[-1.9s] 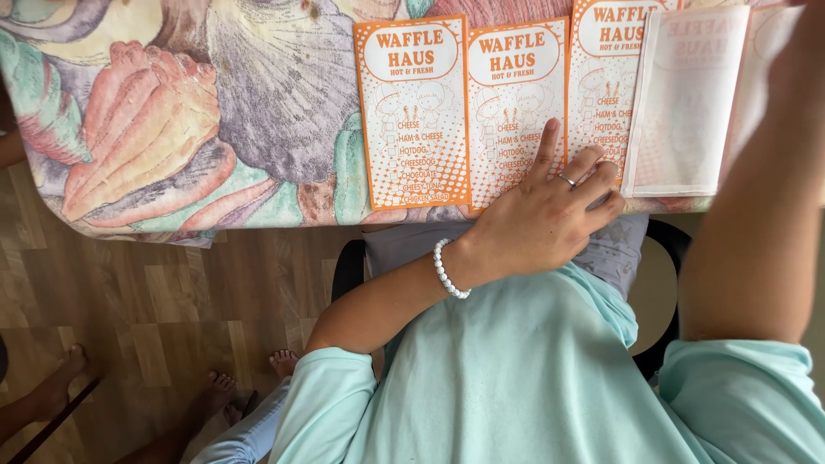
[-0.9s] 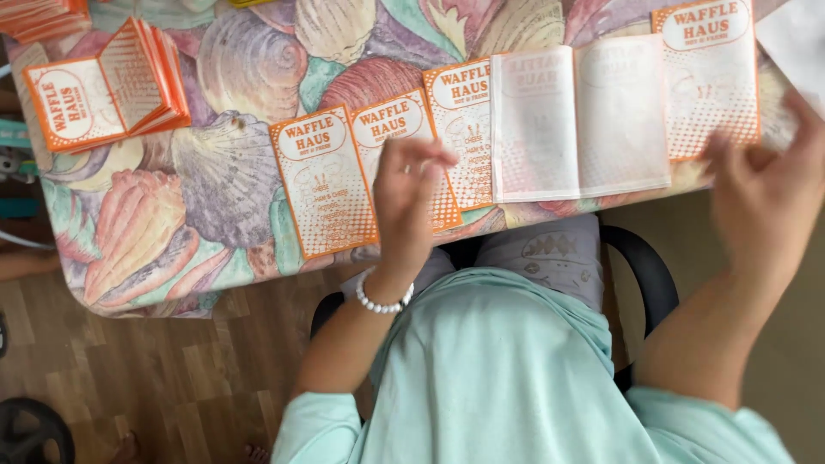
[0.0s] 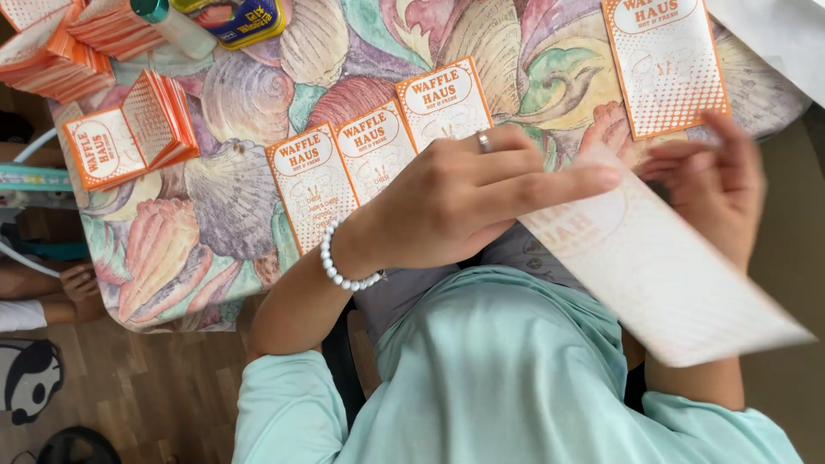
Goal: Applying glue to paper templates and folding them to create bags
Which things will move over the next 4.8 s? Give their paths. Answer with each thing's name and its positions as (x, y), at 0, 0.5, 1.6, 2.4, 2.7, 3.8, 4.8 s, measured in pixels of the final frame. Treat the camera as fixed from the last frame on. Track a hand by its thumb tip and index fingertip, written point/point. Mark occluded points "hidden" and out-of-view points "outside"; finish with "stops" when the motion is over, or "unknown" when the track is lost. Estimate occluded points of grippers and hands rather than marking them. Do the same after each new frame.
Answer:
orange and white Waffle Haus paper template: (651, 264) (505, 282) (536, 218) (517, 239) (517, 244) (504, 232) (576, 229)
left hand: (541, 178)/(594, 164) (439, 224)/(467, 199) (486, 218)/(482, 208) (498, 245)/(507, 239) (479, 245)/(485, 239) (465, 237)/(467, 232) (395, 251)/(405, 248)
right hand: (697, 168)/(698, 125) (564, 275)/(540, 208) (566, 226)/(644, 131) (526, 242)/(531, 224) (559, 217)/(563, 215) (550, 259)/(586, 144) (631, 216)/(814, 153)

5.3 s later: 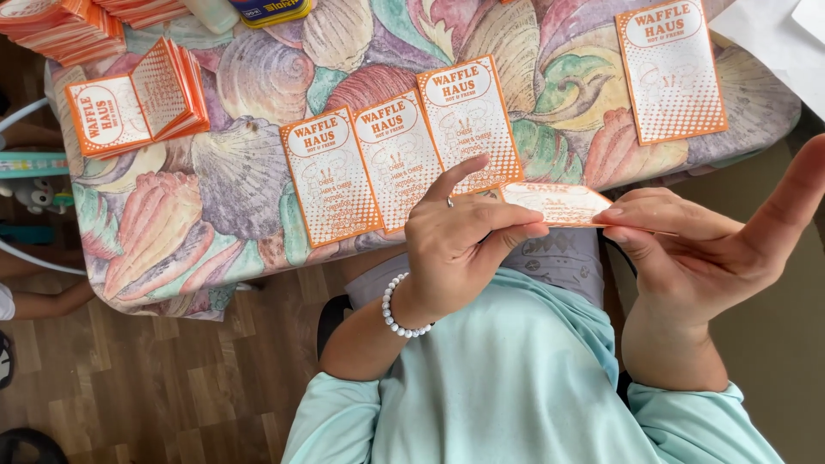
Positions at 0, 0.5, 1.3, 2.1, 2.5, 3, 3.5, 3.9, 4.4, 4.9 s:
orange and white Waffle Haus paper template: (554, 206) (531, 199) (563, 206) (578, 218) (585, 216) (578, 204) (551, 166) (542, 162) (535, 156) (543, 158)
left hand: (539, 228)/(534, 218) (487, 223)/(481, 216) (515, 195)/(515, 186) (484, 206)/(480, 203) (487, 204)/(481, 198) (488, 184)/(487, 185) (490, 194)/(486, 186) stops

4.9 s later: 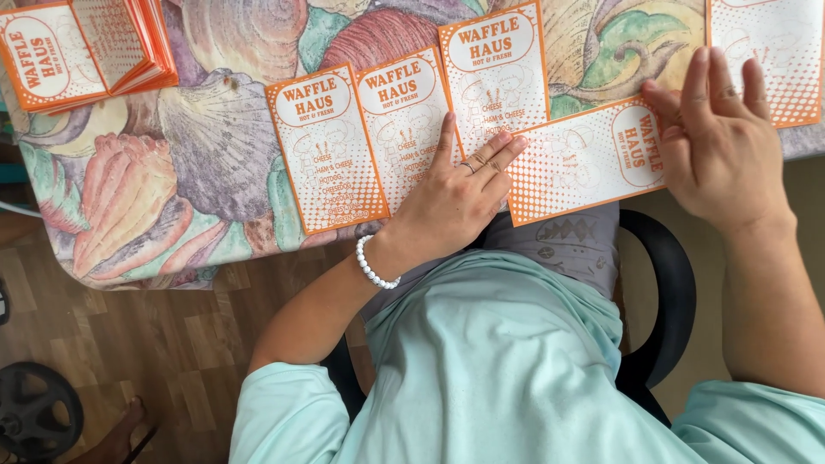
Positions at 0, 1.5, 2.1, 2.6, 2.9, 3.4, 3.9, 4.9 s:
orange and white Waffle Haus paper template: (586, 160) (585, 162) (582, 170) (695, 132) (776, 57) stops
orange and white Waffle Haus paper template: (495, 80) (495, 80) (495, 80) (495, 80) (495, 80) (495, 80) (495, 80) (499, 99)
orange and white Waffle Haus paper template: (409, 126) (409, 126) (404, 137) (408, 166) stops
left hand: (508, 193)/(506, 178) (506, 189)/(509, 175) (518, 185)/(513, 188) (438, 177)/(444, 186) (469, 209)/(437, 220) (515, 266)/(484, 256) (533, 258)/(556, 130) (494, 189)/(491, 175)
right hand: (681, 129)/(699, 54) (573, 172)/(564, 109) (644, 204)/(628, 217) (739, 153)/(730, 158) outside (653, 189)/(606, 230) (520, 305)/(528, 225) (509, 202)/(516, 177)

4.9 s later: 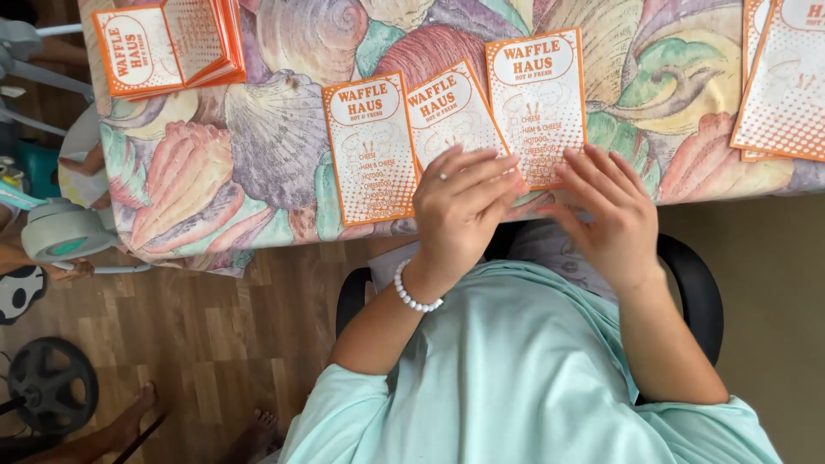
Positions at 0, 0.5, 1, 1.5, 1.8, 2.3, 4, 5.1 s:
orange and white Waffle Haus paper template: (538, 110) (599, 112) (583, 118) (669, 94) (682, 81) (607, 104) stops
left hand: (529, 190)/(527, 176) (517, 208)/(502, 211) (559, 191)/(556, 191) (544, 180)/(551, 172) (590, 155)/(571, 127) (509, 155)/(523, 148) (527, 184)/(528, 172) (521, 179)/(525, 176)
right hand: (540, 207)/(549, 183) (630, 170)/(686, 145) (631, 162)/(652, 135) (735, 125)/(746, 128) (618, 166)/(643, 138) (631, 160)/(635, 156) (821, 160)/outside (590, 158)/(603, 160)

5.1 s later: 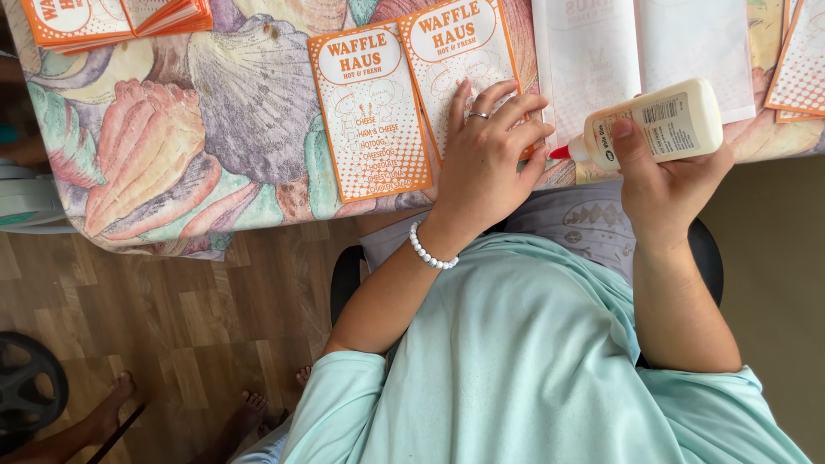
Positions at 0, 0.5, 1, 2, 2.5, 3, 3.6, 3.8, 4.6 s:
white glue bottle with red tip: (648, 126) (656, 129) (698, 125) (790, 117) (792, 117) (794, 118) (651, 102) (652, 96) (646, 51)
left hand: (542, 142)/(547, 139) (541, 142)/(546, 139) (543, 144)/(547, 139) (544, 146)/(548, 141) (547, 146)/(551, 140) (542, 147)/(529, 145) (534, 145)/(527, 136) stops
right hand: (623, 117)/(634, 119) (633, 117)/(643, 125) (673, 109)/(685, 130) (809, 98)/(793, 115) unknown

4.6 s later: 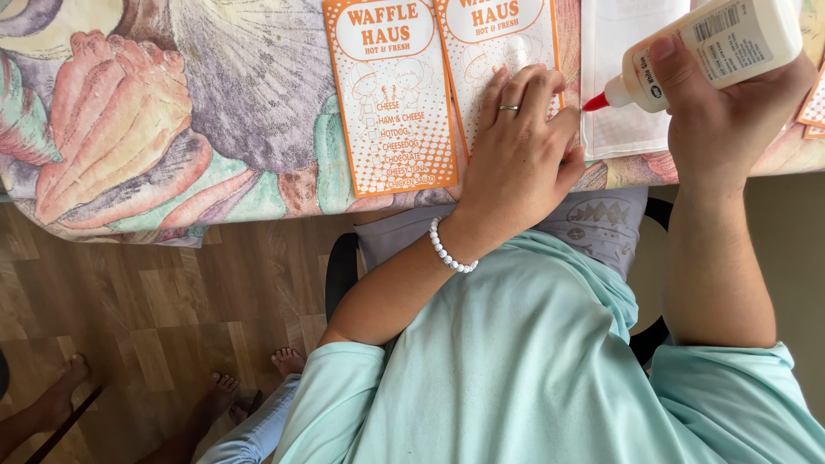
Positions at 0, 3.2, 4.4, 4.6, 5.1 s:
orange and white Waffle Haus paper template: (638, 32) (779, 49) (757, 189) (760, 203) (789, 208)
left hand: (570, 140)/(565, 127) outside (712, 194)/(687, 188) (769, 215)/(781, 142) (795, 200)/(796, 188)
right hand: (656, 29)/(683, 52) outside outside (782, 200)/outside outside

